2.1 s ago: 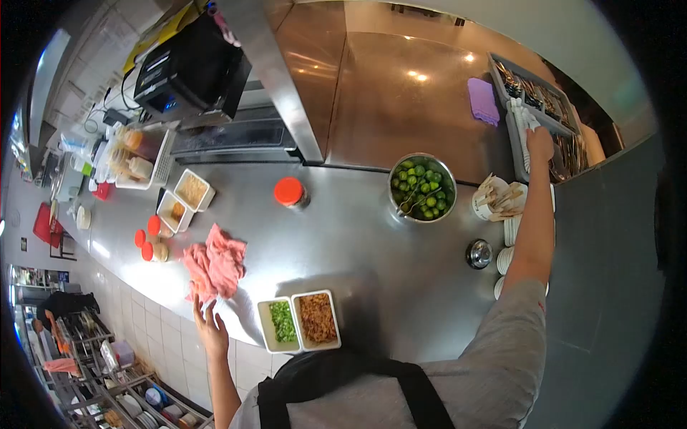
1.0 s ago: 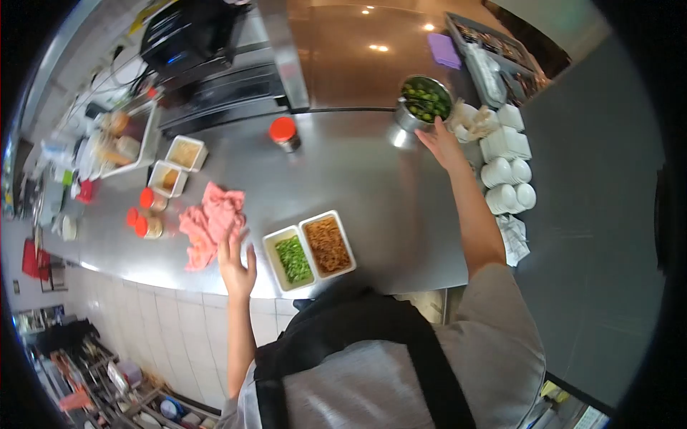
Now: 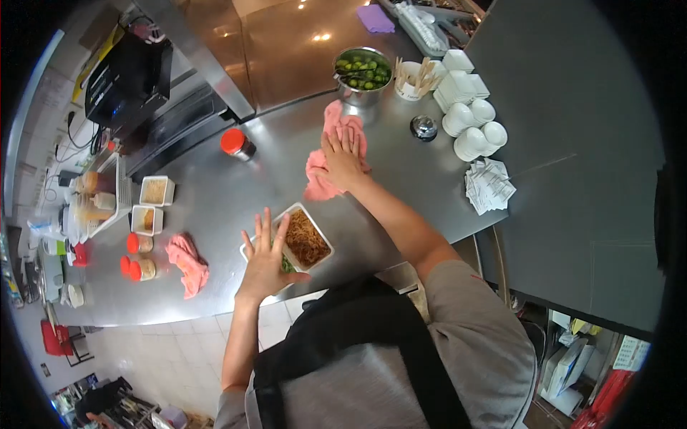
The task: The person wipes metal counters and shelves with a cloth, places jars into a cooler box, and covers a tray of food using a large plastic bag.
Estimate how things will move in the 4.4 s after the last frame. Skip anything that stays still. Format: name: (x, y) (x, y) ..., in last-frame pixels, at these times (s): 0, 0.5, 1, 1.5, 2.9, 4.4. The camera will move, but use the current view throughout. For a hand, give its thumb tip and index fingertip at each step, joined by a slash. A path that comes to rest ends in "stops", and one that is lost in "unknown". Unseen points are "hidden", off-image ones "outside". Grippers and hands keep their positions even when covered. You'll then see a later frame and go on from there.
larger pink cloth: (336, 153) (391, 199) (390, 201) (316, 243) (202, 278) hidden
smaller pink cloth: (188, 265) (188, 265) (188, 265) (191, 291) (180, 293) hidden
white tub of chopped green onions: (274, 263) (271, 260) (212, 209) (206, 200) (206, 200) hidden
white tub of brown fried topping: (305, 238) (305, 238) (262, 193) (256, 178) hidden hidden
left hand: (305, 278)/(284, 214) (260, 273)/(255, 269) (199, 218)/(200, 221) (192, 294)/(185, 285) (260, 393)/(258, 391) outside
right hand: (323, 154)/(322, 138) (360, 211)/(366, 189) (276, 182)/(286, 176) (310, 248)/(309, 231) (224, 342)/(227, 342) outside

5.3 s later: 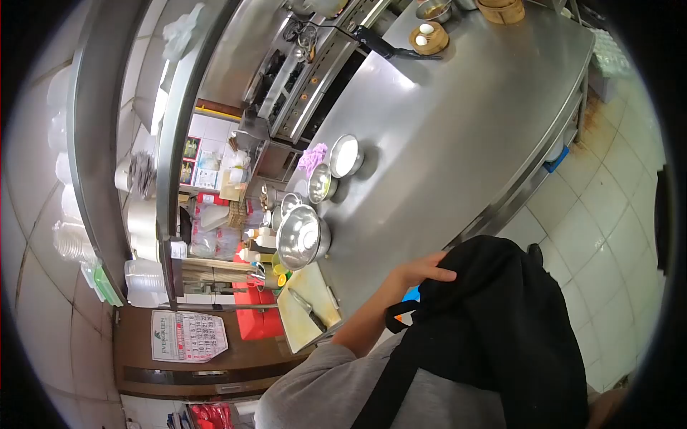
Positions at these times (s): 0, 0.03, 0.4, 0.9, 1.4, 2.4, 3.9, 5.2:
white paper napkin: hidden hidden hidden hidden (166, 66) (562, 111) hidden hidden
white paper napkin: hidden hidden hidden hidden (167, 66) (558, 106) hidden hidden
left hand: (453, 277)/(469, 259) (455, 272)/(471, 254) (457, 230)/(468, 215) (171, 132)/(166, 120) (167, 75)/(167, 67) (573, 196)/(566, 173) unknown

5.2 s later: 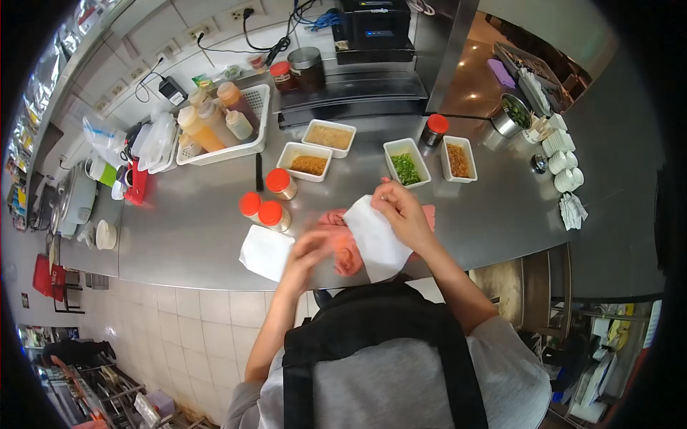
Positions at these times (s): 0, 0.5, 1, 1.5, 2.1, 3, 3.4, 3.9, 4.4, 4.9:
white tub of brown fried topping: (458, 160) (458, 160) (458, 160) (458, 160) (457, 160) (408, 156) (409, 157) (413, 164) stops
white tub of orange-brown crumbs: (305, 162) (305, 162) (305, 162) (305, 162) (305, 162) (305, 162) (305, 162) (306, 163) (411, 143) (416, 150)
white paper napkin: (377, 236) (410, 202) (473, 186) (456, 161) (452, 162) (404, 157) (404, 158) (409, 158) hidden hidden
white paper napkin: (266, 253) (266, 253) (266, 253) (266, 253) (266, 253) (268, 248) (328, 232) (310, 251) (314, 248) (342, 215)
left hand: (325, 252)/(328, 234) (410, 201)/(406, 184) (467, 186)/(466, 191) (459, 191)/(460, 181) (401, 177)/(391, 171) (279, 266)/(274, 263) (313, 244)/(312, 229) (291, 261)/(300, 255) (304, 252)/(302, 244) (325, 229)/(328, 219)
right hand: (376, 203)/(376, 196) (443, 194)/(433, 182) (488, 155)/(488, 154) (457, 138)/(460, 129) (472, 159)/(475, 162) (426, 152)/(431, 156) (415, 156)/(417, 147) (330, 175)/(325, 173) (429, 174)/(423, 170) (399, 194)/(399, 174)

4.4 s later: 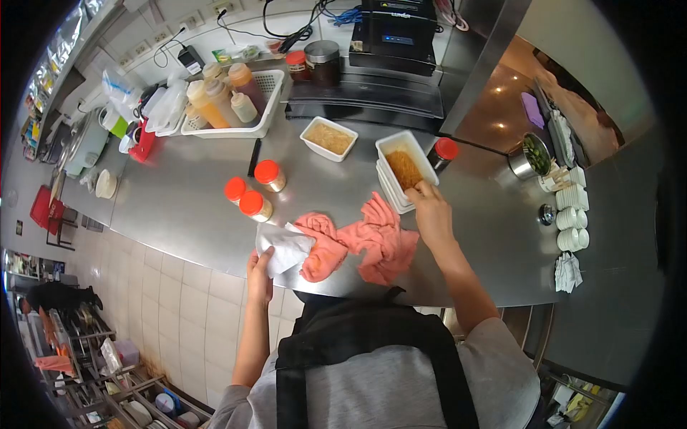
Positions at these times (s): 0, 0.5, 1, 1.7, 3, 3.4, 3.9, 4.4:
white tub of pale minced garlic: (328, 138) (328, 138) (328, 138) (328, 138) (326, 141) (387, 126) (409, 163) (408, 163)
white paper napkin: (283, 248) (308, 227) (348, 223) (433, 188) (408, 163) (415, 175) hidden hidden
left hand: (270, 250)/(272, 242) (286, 237)/(294, 227) (317, 235)/(311, 211) (419, 231)/(410, 224) (320, 146)/(320, 154) (370, 134)/(366, 142) (399, 168)/(388, 171) (393, 165)/(384, 173)
right hand: (416, 203)/(411, 197) (370, 220)/(376, 199) (378, 225)/(373, 215) (429, 157)/(430, 150) (411, 162)/(414, 161) (417, 131)/(416, 123) (434, 165)/(435, 161) (395, 243)/(397, 227)

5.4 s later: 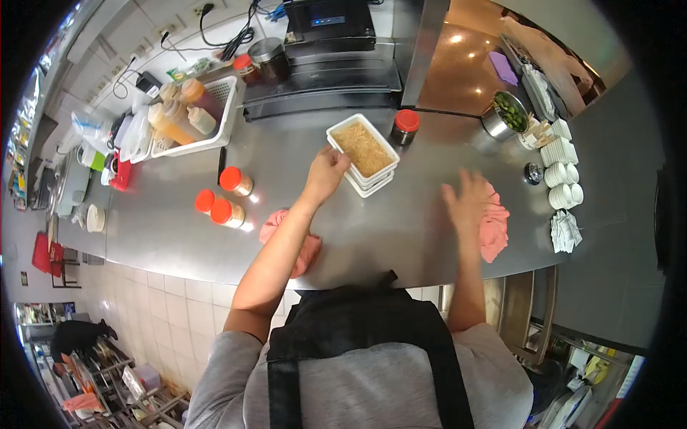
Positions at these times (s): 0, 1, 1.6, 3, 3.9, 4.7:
larger pink cloth: (492, 223) (284, 163) (290, 164) (290, 164) (290, 164) hidden
smaller pink cloth: (294, 242) (229, 262) (239, 266) (239, 266) (239, 266) hidden
red-lidded jar of pale seasoning: (207, 202) (207, 202) (213, 196) (247, 422) (227, 426) outside
red-lidded jar of tan seasoning: (228, 213) (228, 213) (229, 217) (261, 419) (255, 421) outside
red-lidded labelled jar of white seasoning: (236, 181) (236, 181) (231, 193) (214, 414) (204, 214) outside
left hand: (347, 155)/(342, 173) (238, 261)/(204, 249) (240, 226)/(197, 200) outside/(246, 423) outside/(221, 419) outside
right hand: (445, 189)/(464, 167) (267, 179)/(265, 166) (234, 208)/(226, 182) outside (201, 208)/(203, 174) outside

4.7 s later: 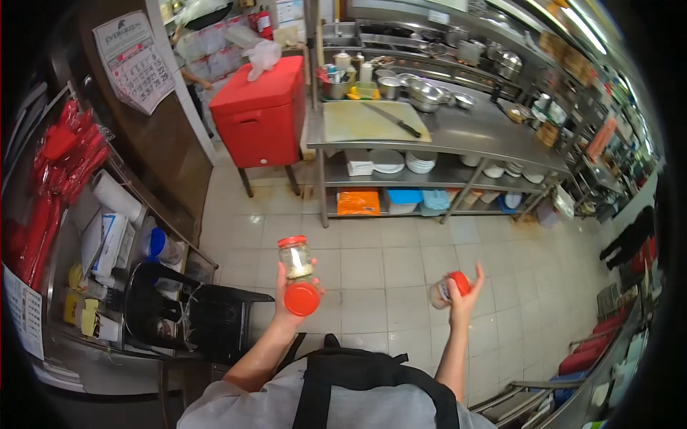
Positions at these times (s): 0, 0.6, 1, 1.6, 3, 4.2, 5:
red-lidded jar of pale seasoning: (295, 257) (186, 193) (165, 177) (163, 119) (233, 76) (234, 81) (238, 93)
red-lidded jar of tan seasoning: (302, 296) (204, 226) (179, 207) (166, 144) (238, 85) (228, 98) (228, 98)
red-lidded labelled jar of white seasoning: (450, 290) (269, 136) (214, 118) (206, 105) (189, 71) (199, 68) (196, 65)
red cooler box lid: (258, 86) (258, 86) (258, 86) (258, 93) (259, 69) (258, 77) (258, 76)
left hand: (277, 264)/(307, 259) (178, 213)/(195, 196) (159, 193)/(171, 181) (156, 130)/(166, 124) (233, 77)/(240, 82) (237, 86)/(243, 81) (239, 101)/(246, 92)
right hand: (451, 281)/(478, 263) (275, 151)/(282, 134) (214, 113)/(225, 112) (222, 109)/(217, 111) (217, 75)/(221, 80) stops

